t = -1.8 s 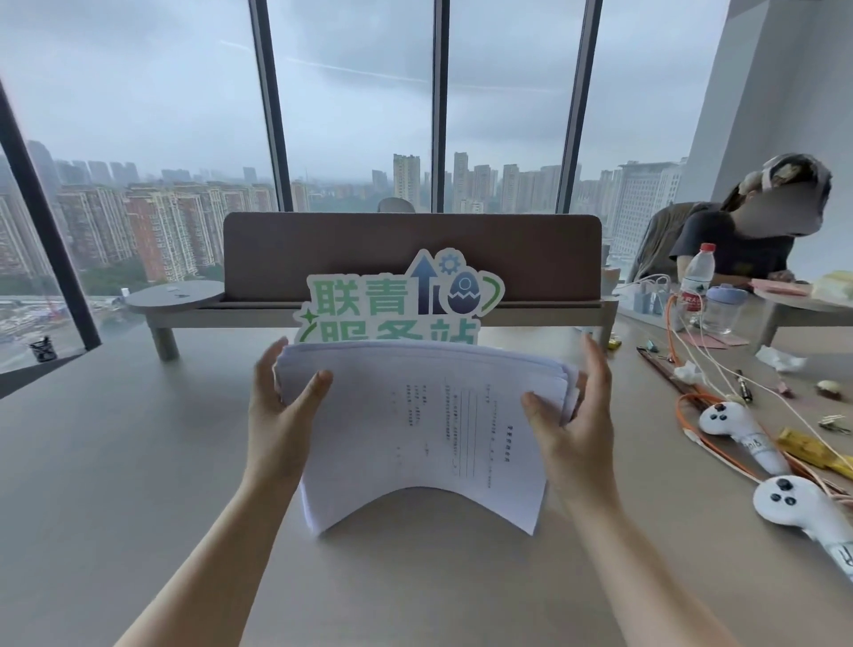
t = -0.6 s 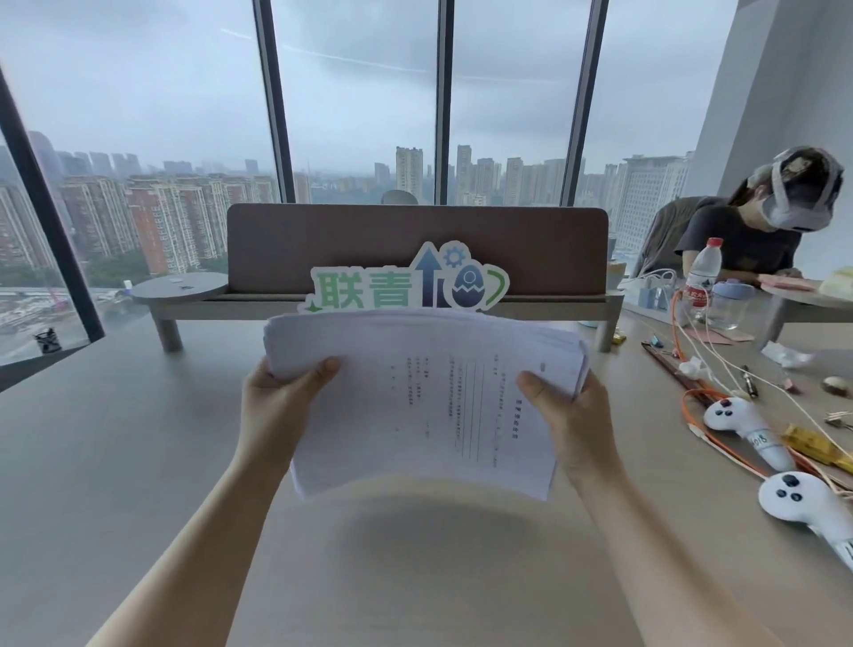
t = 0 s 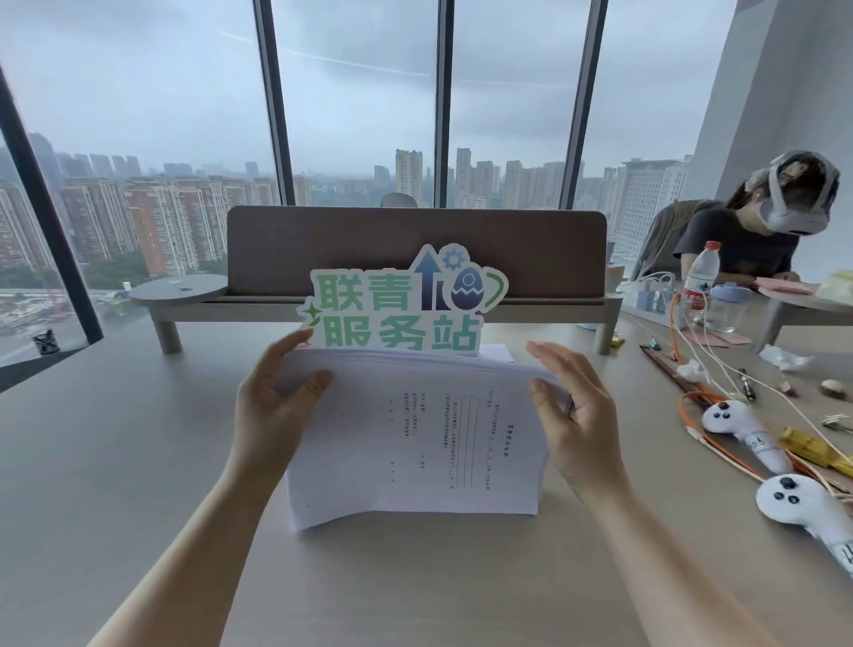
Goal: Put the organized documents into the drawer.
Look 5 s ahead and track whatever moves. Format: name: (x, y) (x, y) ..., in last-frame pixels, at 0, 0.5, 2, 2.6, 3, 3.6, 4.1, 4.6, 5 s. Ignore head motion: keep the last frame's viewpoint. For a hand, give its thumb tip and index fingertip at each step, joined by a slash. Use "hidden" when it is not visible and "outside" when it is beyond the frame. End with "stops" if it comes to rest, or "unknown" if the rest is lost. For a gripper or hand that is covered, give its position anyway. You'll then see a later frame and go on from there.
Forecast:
stack of white printed documents: (420, 435) (418, 439) (410, 438) (408, 437) (409, 438) (400, 434) (396, 440) (392, 458) (391, 458)
left hand: (327, 372)/(317, 340) (333, 399)/(328, 389) (321, 378)/(313, 351) (322, 379)/(312, 345) (322, 376)/(312, 343) (305, 414)/(310, 391) (297, 398)/(296, 387) (304, 450)/(306, 434) (292, 396)/(254, 344)
right hand: (533, 381)/(522, 348) (514, 401)/(506, 391) (523, 377)/(513, 349) (519, 380)/(503, 353) (522, 381)/(510, 343) (499, 406)/(494, 390) (523, 367)/(542, 323) (503, 410)/(520, 365) (519, 397)/(501, 380)

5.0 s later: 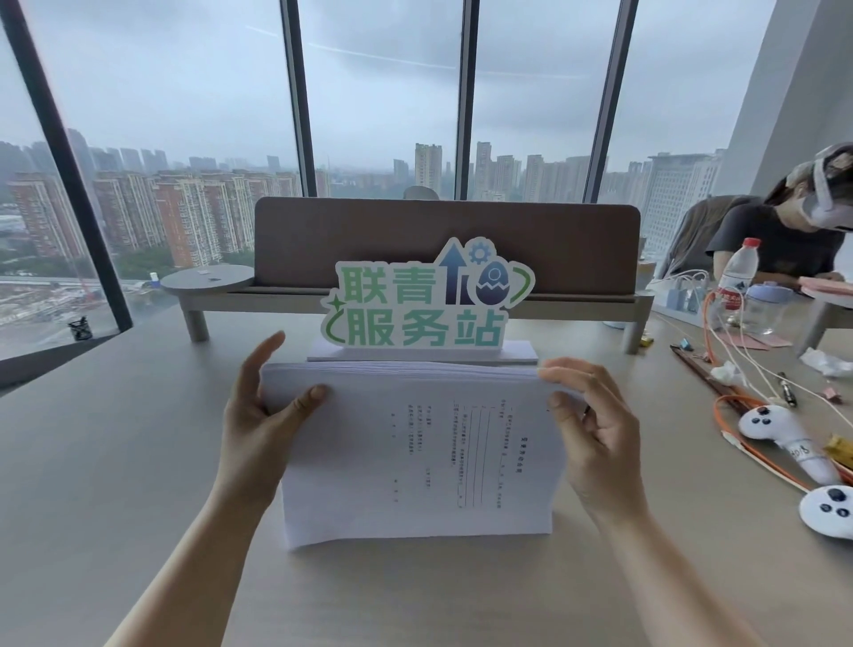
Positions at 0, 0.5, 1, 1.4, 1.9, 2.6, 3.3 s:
stack of white printed documents: (421, 452) (423, 455) (405, 428) (400, 428) (396, 435) (385, 441) (24, 498)
left hand: (323, 387)/(287, 334) (323, 424)/(330, 408) (341, 444)/(324, 437) (334, 454)/(319, 446) (317, 487)/(314, 463) (305, 482)/(303, 482) outside
right hand: (554, 395)/(536, 377) (514, 448)/(515, 417) (480, 440)/(481, 427) (485, 447)/(480, 430) (476, 464)/(470, 440) (469, 468)/(463, 449) (203, 489)/(188, 474)

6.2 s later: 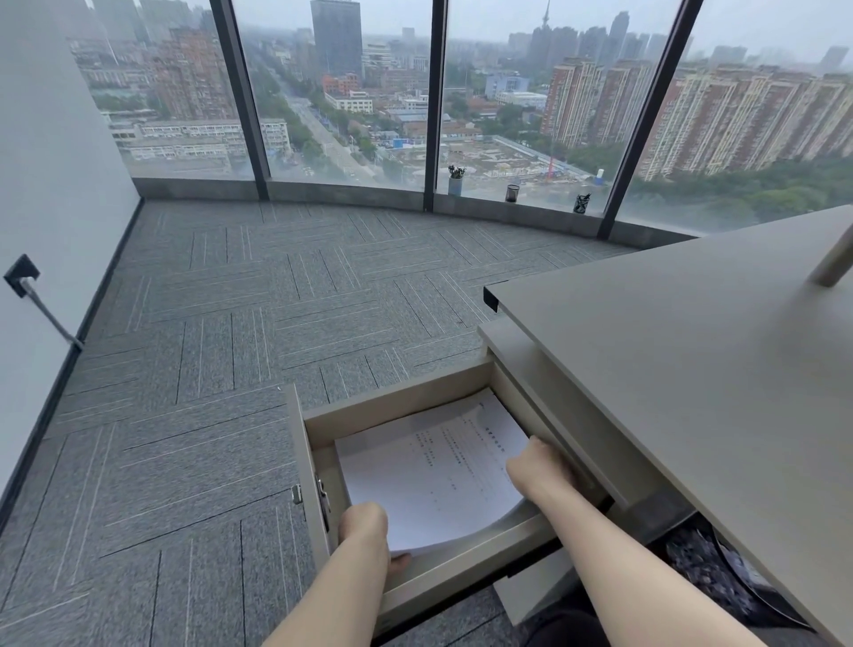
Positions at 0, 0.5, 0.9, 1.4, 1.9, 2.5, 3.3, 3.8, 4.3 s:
beige cabinet drawer: (426, 487) (426, 487) (426, 487) (426, 487) (436, 510) (472, 481) (516, 443) (528, 429) (533, 419)
right hand: (528, 467)/(524, 460) (530, 468)/(532, 462) (492, 477)/(490, 459) (335, 559)/(363, 562) (322, 619)/(343, 582) (426, 562)/(439, 564) (548, 533)/(633, 533) (588, 503)/(636, 502) (602, 500)/(649, 500)

